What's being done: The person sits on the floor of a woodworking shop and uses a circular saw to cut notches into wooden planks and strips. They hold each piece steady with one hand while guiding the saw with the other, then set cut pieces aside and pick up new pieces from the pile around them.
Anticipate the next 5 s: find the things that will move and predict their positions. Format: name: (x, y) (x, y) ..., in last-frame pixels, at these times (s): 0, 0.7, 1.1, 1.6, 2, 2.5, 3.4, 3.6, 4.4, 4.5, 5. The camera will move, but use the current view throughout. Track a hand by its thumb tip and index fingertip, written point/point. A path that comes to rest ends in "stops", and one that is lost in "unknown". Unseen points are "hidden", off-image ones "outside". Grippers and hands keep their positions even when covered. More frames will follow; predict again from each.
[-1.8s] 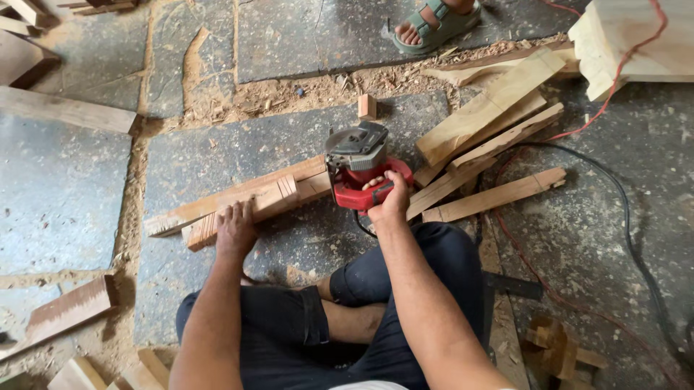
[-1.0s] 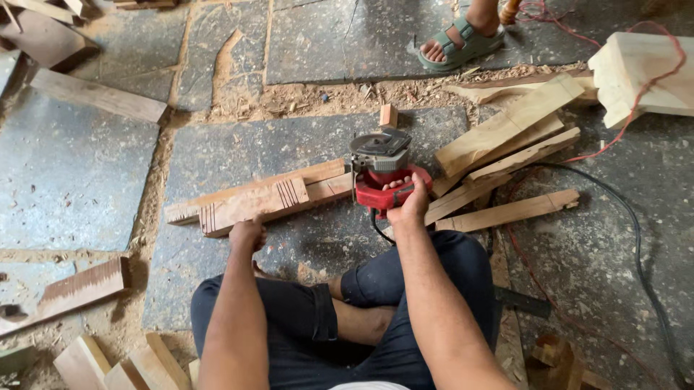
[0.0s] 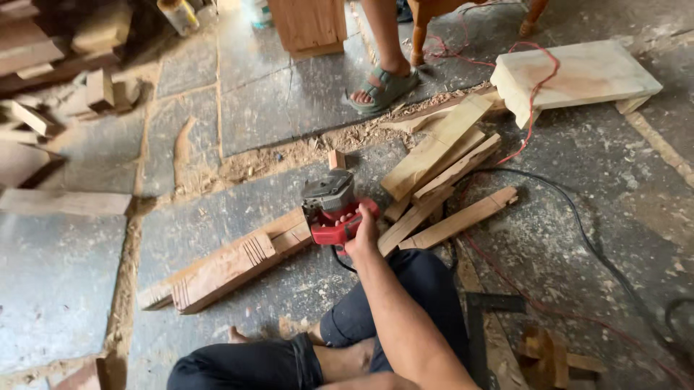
red circular saw: (334, 208) (318, 215) (312, 260) (380, 277) (391, 272) (383, 299) (393, 297) (392, 294) (390, 297) (395, 292) (402, 293)
left hand: outside (312, 261)/(323, 255) (340, 277)/(348, 272) (359, 282)/(365, 271) (361, 278)/(368, 267) (367, 289)/(366, 282) (372, 286)/(371, 280) (375, 288)/(372, 281) (380, 284)/(378, 275) stops
right hand: (361, 201)/(356, 208) (326, 235)/(328, 213) (334, 318)/(331, 302) (396, 360)/(395, 338) (430, 320)/(425, 264) (417, 312)/(402, 276) (443, 223)/(421, 227) (437, 226)/(424, 232) (404, 291)/(412, 272) (417, 283)/(421, 267) (440, 256)/(438, 234)

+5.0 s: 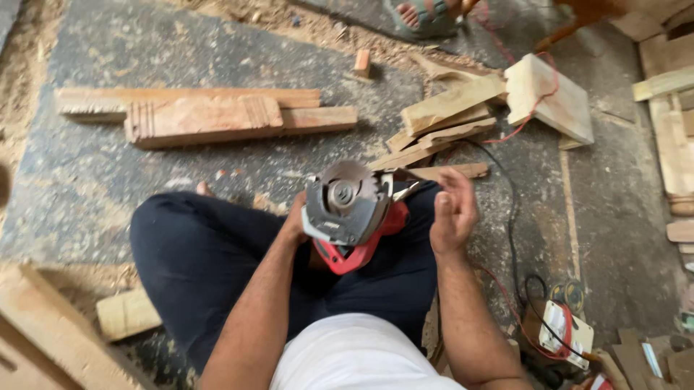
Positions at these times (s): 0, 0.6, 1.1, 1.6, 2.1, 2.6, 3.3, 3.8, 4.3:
red circular saw: (352, 217) (332, 217) (337, 211) (341, 200) (333, 199) (371, 124) (382, 143) (396, 148) (389, 145)
long pale wooden strip: (245, 125) (245, 125) (245, 125) (245, 125) (245, 125) (245, 125) (245, 125) (233, 143) (99, 163)
long orange-brown wooden strip: (189, 97) (189, 97) (189, 97) (189, 97) (189, 97) (189, 97) (189, 97) (189, 97) (180, 114)
left hand: (330, 202)/(333, 191) (310, 193)/(323, 191) (313, 191)/(326, 191) (323, 194)/(328, 186) (310, 196)/(321, 195) (344, 158)/(360, 158) (297, 159)/(309, 114) (323, 155)/(322, 132) (265, 157)/(282, 132)
right hand: (443, 193)/(440, 175) (380, 234)/(397, 211) (356, 256)/(395, 210) (356, 252)/(375, 220) (312, 264)/(317, 232) (367, 173)/(369, 165) (374, 163)/(382, 150) (390, 168)/(401, 156) (388, 165)/(398, 151)

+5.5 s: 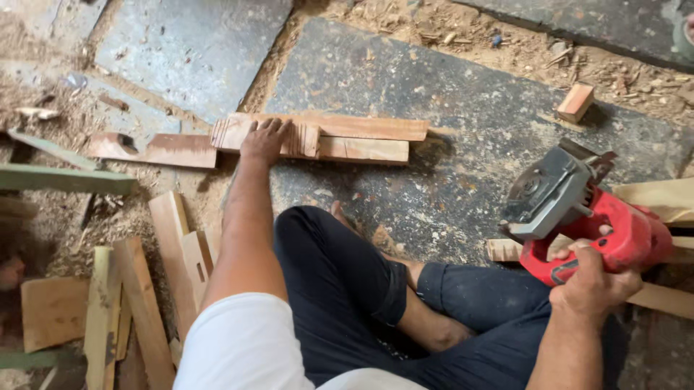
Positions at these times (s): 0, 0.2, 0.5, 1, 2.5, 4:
red circular saw: (580, 214) (581, 218) (579, 219) (511, 209) (519, 202) (543, 214)
short grooved wooden block: (266, 138) (316, 137) (388, 133) (390, 137) (383, 135) (381, 138)
left hand: (279, 137)/(291, 117) (319, 148)/(332, 116) (401, 163)/(403, 114) (411, 152)/(416, 115) (434, 128)/(425, 121) (414, 143)/(413, 106)
right hand: (577, 244)/(600, 232) (577, 246)/(601, 233) (570, 247)/(592, 231) (512, 228)/(519, 217) (530, 222)/(539, 210) (573, 242)/(589, 225)

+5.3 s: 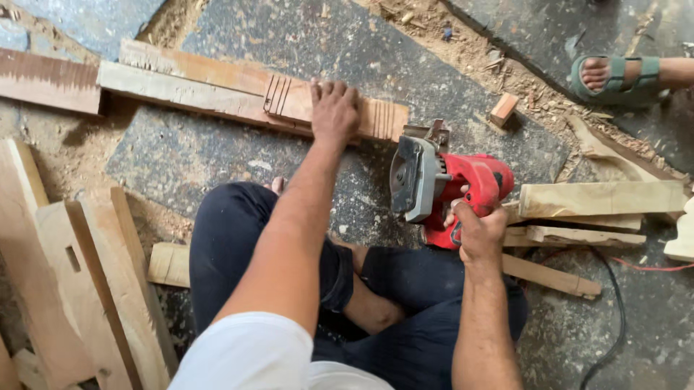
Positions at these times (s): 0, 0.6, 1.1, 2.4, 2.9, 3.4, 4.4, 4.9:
red circular saw: (447, 184) (456, 177) (463, 166) (460, 128) (490, 108) (555, 229) (538, 329) (538, 341)
left hand: (360, 95)/(353, 92) (377, 97)/(372, 95) (385, 99)/(382, 94) (379, 97)/(379, 100) (373, 104)/(370, 103) (300, 77)/(306, 48) (284, 117)/(277, 103) (284, 113)/(281, 107)
right hand: (457, 202)/(465, 191) (475, 187)/(480, 178) (483, 176)/(489, 171) (477, 137)/(485, 132) (510, 126)/(521, 112) (550, 285)/(549, 279) (557, 363)/(560, 359) (551, 386)/(537, 378)

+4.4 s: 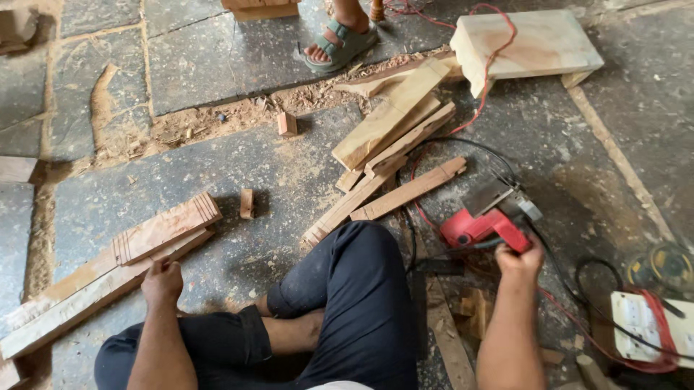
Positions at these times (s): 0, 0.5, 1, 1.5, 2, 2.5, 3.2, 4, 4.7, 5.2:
red circular saw: (490, 217) (502, 224) (493, 225) stops
short grooved wooden block: (167, 229) (167, 229) (167, 229) (175, 223) (166, 234) (200, 231) (194, 256) (189, 264) (163, 279) (184, 257)
left hand: (176, 259)/(166, 254) (174, 257)/(171, 254) (215, 237)/(212, 236) (236, 195)/(247, 197) (226, 219)/(223, 216) (180, 225)/(211, 202) (190, 227)/(225, 226) (188, 232)/(218, 238) (183, 275)/(200, 252) (162, 251)/(200, 232)
right hand: (528, 226)/(526, 221) (546, 247)/(534, 250) (398, 291)/(398, 281) (398, 276)/(394, 262) (395, 271)/(392, 257) (388, 274)/(384, 261) (405, 276)/(401, 264) (403, 278)/(400, 265) (400, 282)/(397, 270) (392, 290)/(387, 275)

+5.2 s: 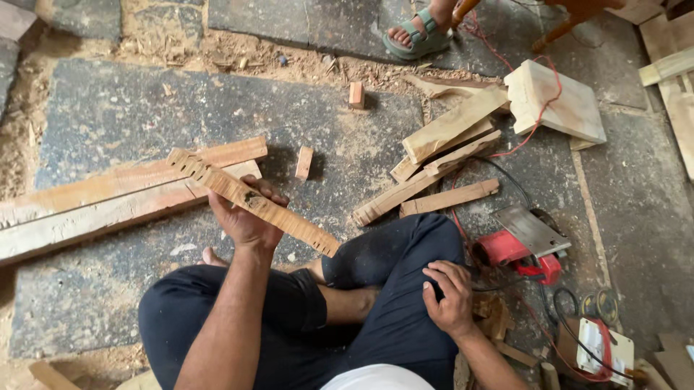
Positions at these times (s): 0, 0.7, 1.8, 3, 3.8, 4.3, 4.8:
short grooved wooden block: (254, 203) (248, 171) (232, 176) (250, 129) (250, 123) (250, 122) (234, 128)
long orange-brown wooden strip: (132, 182) (132, 182) (132, 182) (132, 182) (132, 182) (132, 182) (112, 187)
left hand: (205, 187)/(253, 179) (223, 181)/(231, 170) (218, 171)/(215, 174) (225, 177)/(204, 171) (154, 147)/(150, 138) (224, 146)/(222, 142) (251, 149)/(245, 146)
right hand: (427, 283)/(426, 269) (426, 282)/(426, 269) (435, 275)/(434, 263) (432, 278)/(431, 266) (421, 277)/(420, 266) (310, 147)/(298, 110) (295, 128)/(299, 95)

